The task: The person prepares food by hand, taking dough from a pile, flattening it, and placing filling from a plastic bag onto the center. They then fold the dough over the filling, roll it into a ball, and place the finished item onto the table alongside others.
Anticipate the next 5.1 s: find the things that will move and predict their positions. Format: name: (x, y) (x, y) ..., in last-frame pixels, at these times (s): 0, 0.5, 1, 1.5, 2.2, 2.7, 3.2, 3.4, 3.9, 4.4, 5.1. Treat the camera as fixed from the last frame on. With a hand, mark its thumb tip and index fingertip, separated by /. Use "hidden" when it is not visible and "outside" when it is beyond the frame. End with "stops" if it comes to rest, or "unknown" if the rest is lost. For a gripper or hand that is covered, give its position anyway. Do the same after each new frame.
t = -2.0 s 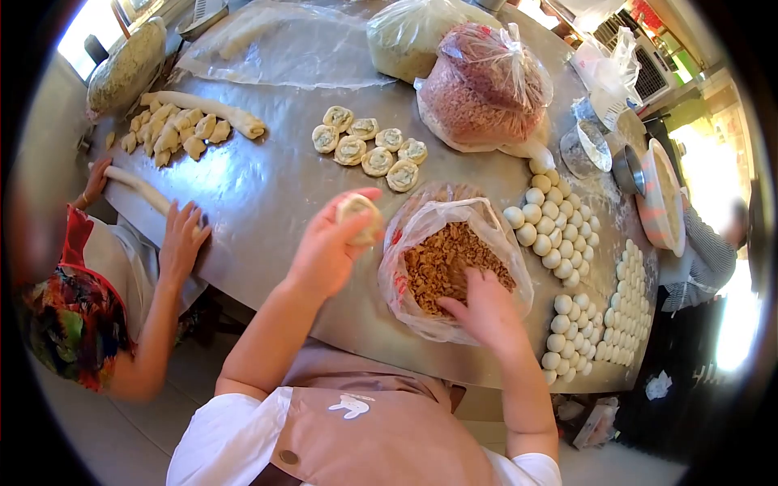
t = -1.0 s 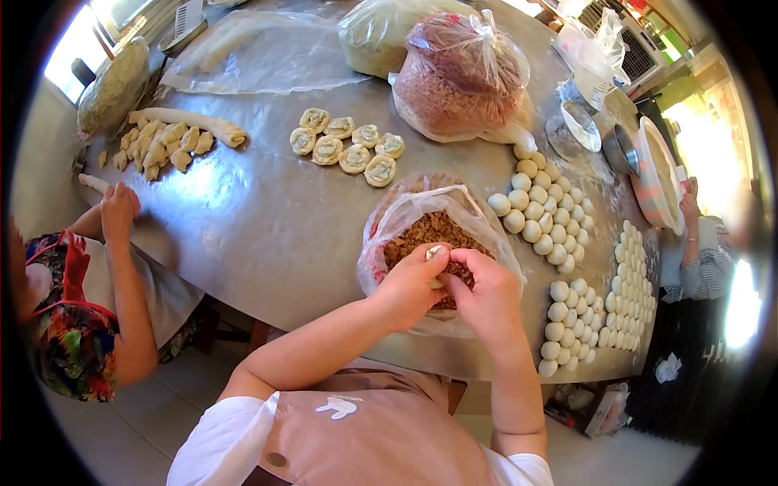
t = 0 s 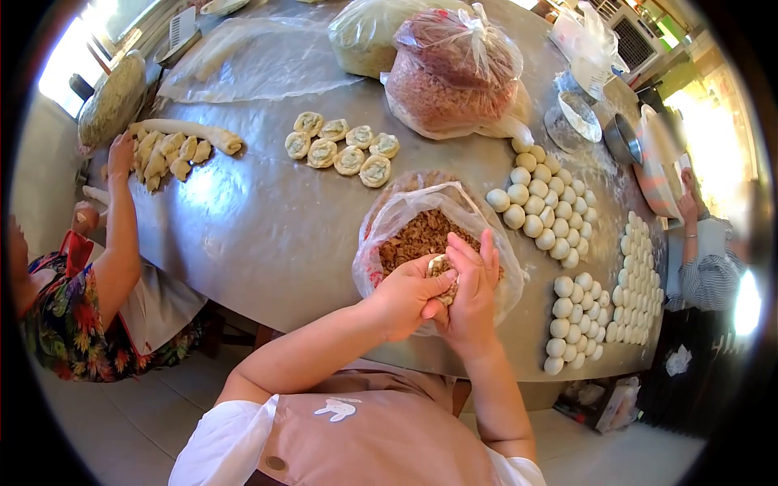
pale filled dough ball: (442, 277) (439, 294) (457, 258) hidden hidden hidden hidden hidden hidden (425, 305) (403, 298)
left hand: (448, 274)/(460, 265) (448, 269)/(463, 255) (443, 245)/(473, 243) (441, 267)/(461, 252) (443, 286)/(470, 253) (466, 341)/(471, 251) (441, 368)/(478, 303) (446, 353)/(477, 287) (441, 299)/(445, 286) (454, 310)/(461, 303) (402, 230)/(402, 281)
right hand: (415, 307)/(453, 250) (454, 277)/(451, 257) (488, 252)/(480, 237) (448, 271)/(451, 251) (457, 261)/(435, 240) (440, 272)/(478, 226) (428, 269)/(471, 218) (442, 251)/(478, 210) (436, 299)/(450, 277) (566, 284)/(571, 281) (536, 306)/(546, 292)

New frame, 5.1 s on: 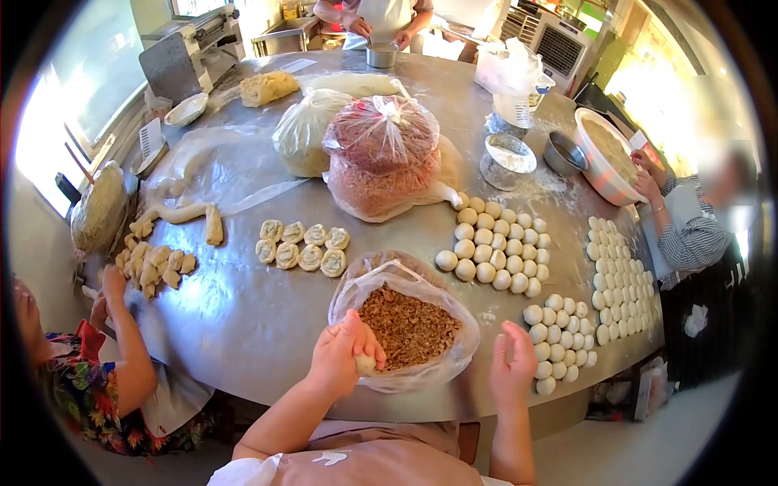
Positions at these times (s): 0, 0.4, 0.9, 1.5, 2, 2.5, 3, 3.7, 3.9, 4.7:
pale filled dough ball: (365, 362) (364, 337) (364, 348) (372, 350) (397, 348) (420, 346) (586, 289) (573, 290) stops
left hand: (347, 311)/(356, 350) (317, 314)/(365, 294) (351, 332)/(383, 316) (388, 331)/(406, 326) (395, 325)/(412, 322) (416, 323)/(436, 315) (368, 325)/(388, 314) (290, 297)/(297, 286) (267, 280)/(253, 274) (266, 250)/(254, 250)
right hand: (492, 342)/(498, 328) (370, 349)/(376, 323) (377, 346)/(369, 327) (405, 337)/(378, 331) (411, 333)/(388, 327) (441, 332)/(409, 327) (583, 278)/(586, 285) (601, 284)/(598, 278) (564, 309)/(551, 311) (496, 330)/(495, 338)

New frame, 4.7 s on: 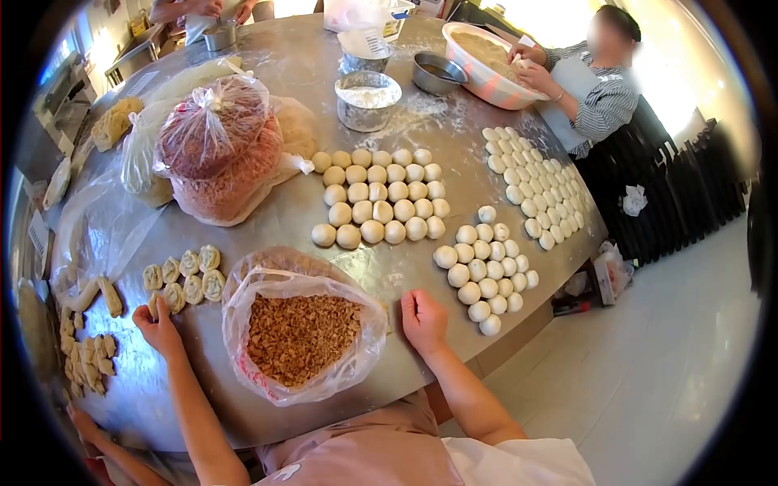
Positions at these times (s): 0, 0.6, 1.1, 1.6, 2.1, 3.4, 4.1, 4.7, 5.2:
pale filled dough piece: (157, 305) (168, 373) (256, 378) (281, 361) (273, 348) hidden hidden hidden hidden
left hand: (157, 300)/(148, 304) (153, 365)/(154, 356) (253, 371)/(258, 351) (265, 343)/(283, 329) (273, 339)/(283, 326) (295, 345)/(301, 323) (282, 380)/(276, 330) (350, 425)/(294, 340) (331, 391)/(308, 345)
right hand: (405, 294)/(408, 301) (352, 329)/(354, 315) (293, 359)/(286, 329) (285, 353)/(276, 336) (286, 354)/(275, 338) (276, 356)/(275, 336) (282, 340)/(269, 333) (268, 361)/(280, 297) (268, 340)/(277, 291)

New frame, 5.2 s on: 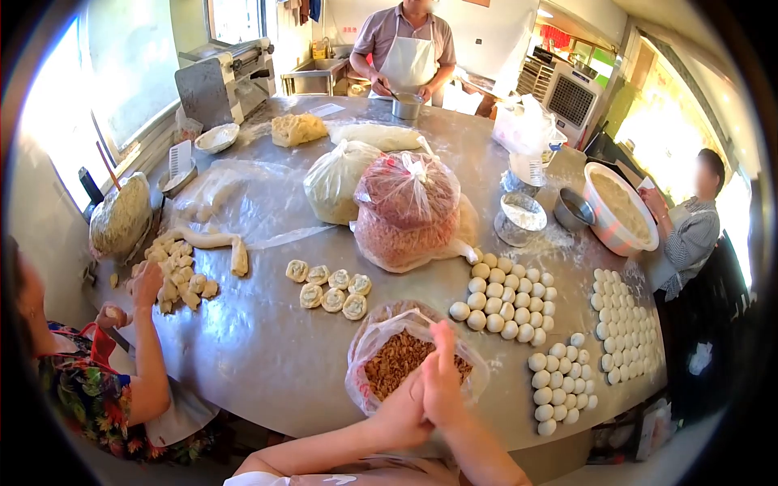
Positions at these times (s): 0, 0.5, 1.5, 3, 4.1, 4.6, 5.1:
pale filled dough piece: hidden hidden (395, 379) (576, 364) hidden hidden hidden
left hand: (434, 413)/(442, 372) (421, 393)/(420, 379) (367, 338)/(393, 365) (396, 364)/(411, 344) (381, 379)/(390, 372) stops
right hand: (422, 355)/(436, 328) (408, 387)/(413, 380) (494, 384)/(502, 370) (585, 358)/(572, 355) (585, 328)/(587, 335) (573, 336)/(574, 334) (579, 336)/(577, 336)

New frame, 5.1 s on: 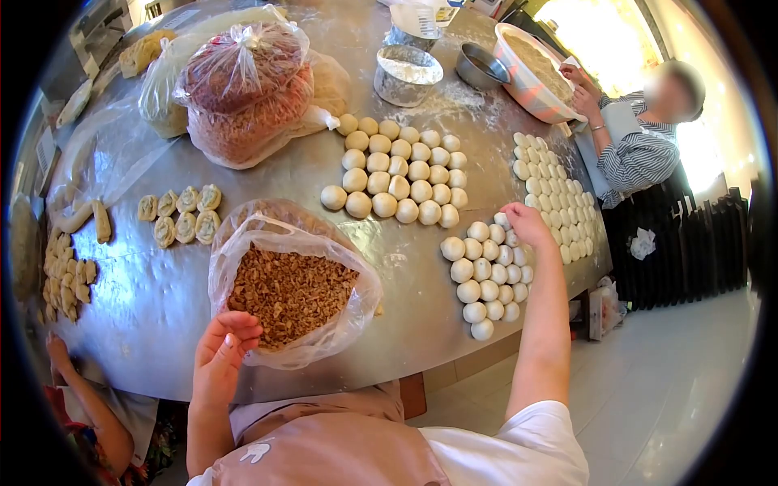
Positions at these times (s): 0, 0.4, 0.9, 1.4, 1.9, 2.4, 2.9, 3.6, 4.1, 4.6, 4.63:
pale filled dough ball: (502, 220) (500, 217) (501, 202) (283, 322) (243, 340) (243, 343) (241, 340) (243, 338) (237, 355) stops
left hand: (230, 334)/(243, 316) (218, 330)/(233, 314) (218, 335)/(231, 317) (307, 342)/(286, 283) (241, 349)/(251, 304) (248, 351)/(259, 304) (250, 350)/(257, 299) (247, 338)/(260, 301) (263, 377)/(247, 315) (226, 329)/(250, 331) (224, 330)/(252, 330)
right hand: (505, 213)/(503, 213) (492, 216)/(502, 215) (503, 186)/(499, 199) (309, 278)/(290, 294) (265, 353)/(261, 309) (258, 361)/(265, 314) (260, 357)/(267, 310) (261, 345)/(268, 312) (269, 347)/(269, 325) (247, 357)/(249, 320) (247, 358)/(249, 319)

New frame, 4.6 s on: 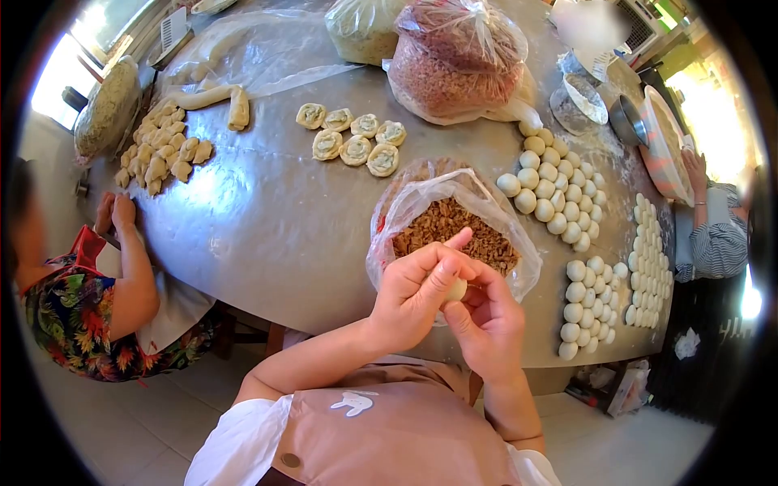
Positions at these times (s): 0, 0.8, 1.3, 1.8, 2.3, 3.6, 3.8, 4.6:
pale filled dough ball: (455, 290) (446, 285) (443, 279) (442, 287) (455, 290) (448, 283) (447, 296) (456, 282)
left hand: (453, 263)/(470, 272) (436, 234)/(473, 263) (446, 240)/(468, 260) (458, 296)/(479, 280) (420, 297)/(468, 229) (475, 292)/(476, 230) (482, 326)/(489, 254) (445, 307)/(463, 212)
right hand: (454, 298)/(463, 261) (461, 294)/(439, 278) (475, 274)/(443, 286) (471, 273)/(434, 294) (483, 301)/(436, 290) (461, 299)/(467, 277) (462, 302)/(467, 282) (476, 295)/(450, 269)

